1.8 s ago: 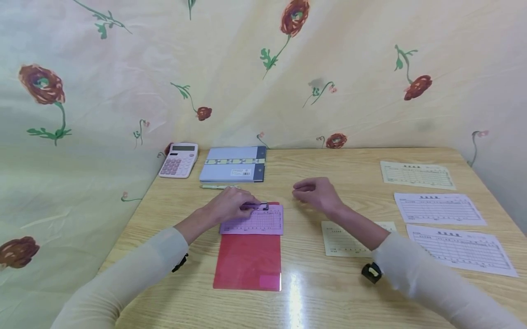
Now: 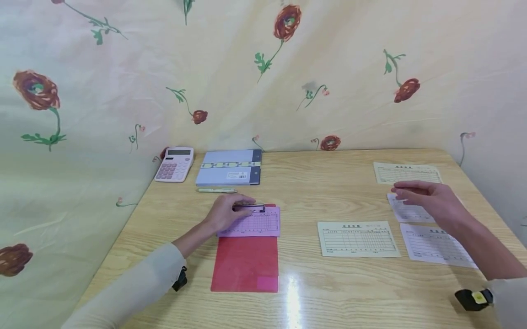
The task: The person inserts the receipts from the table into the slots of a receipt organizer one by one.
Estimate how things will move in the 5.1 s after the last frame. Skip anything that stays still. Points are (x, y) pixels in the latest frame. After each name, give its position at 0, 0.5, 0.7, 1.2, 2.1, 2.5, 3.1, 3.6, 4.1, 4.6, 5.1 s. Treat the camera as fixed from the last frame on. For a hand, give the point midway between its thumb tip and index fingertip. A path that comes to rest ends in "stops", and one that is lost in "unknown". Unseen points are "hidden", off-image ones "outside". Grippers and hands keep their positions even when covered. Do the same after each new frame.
pale green receipt: (357, 239) (357, 239) (357, 239) (357, 239) (357, 239) (359, 235) (358, 232) (359, 230) (335, 216) (291, 230) (262, 233)
right hand: (405, 190) (394, 217) (392, 219) (391, 223) (387, 224) (388, 225) (387, 227) (390, 215) (372, 202) (323, 213) (293, 219)

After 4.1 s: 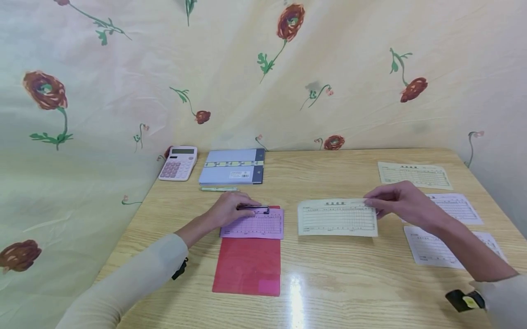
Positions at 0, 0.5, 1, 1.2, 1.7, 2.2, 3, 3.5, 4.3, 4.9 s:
pale green receipt: (337, 218) (293, 231) (265, 234) (258, 233) (251, 231) (249, 229) (250, 225) stops
right hand: (375, 203) (326, 214) (295, 219) (290, 219) (283, 217) (282, 217) (284, 214) stops

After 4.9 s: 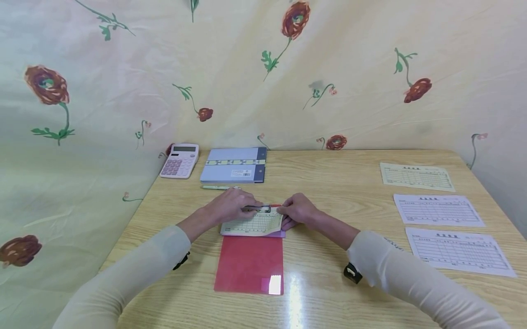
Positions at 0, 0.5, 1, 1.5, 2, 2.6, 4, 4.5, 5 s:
pale green receipt: (417, 176) (417, 176) (417, 176) (417, 176) (417, 176) (417, 176) (417, 177) (416, 177) (410, 168)
right hand: (286, 212) (294, 205) (318, 184) (342, 175) (376, 166) (432, 160) (453, 172) (459, 169) (455, 158)

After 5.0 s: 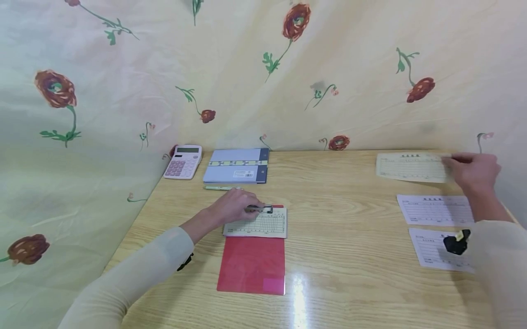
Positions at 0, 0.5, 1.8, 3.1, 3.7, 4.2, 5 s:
pale green receipt: (411, 167) (396, 158) (301, 231) (258, 233) (257, 230) stops
right hand: (459, 158) (440, 147) (330, 204) (292, 220) stops

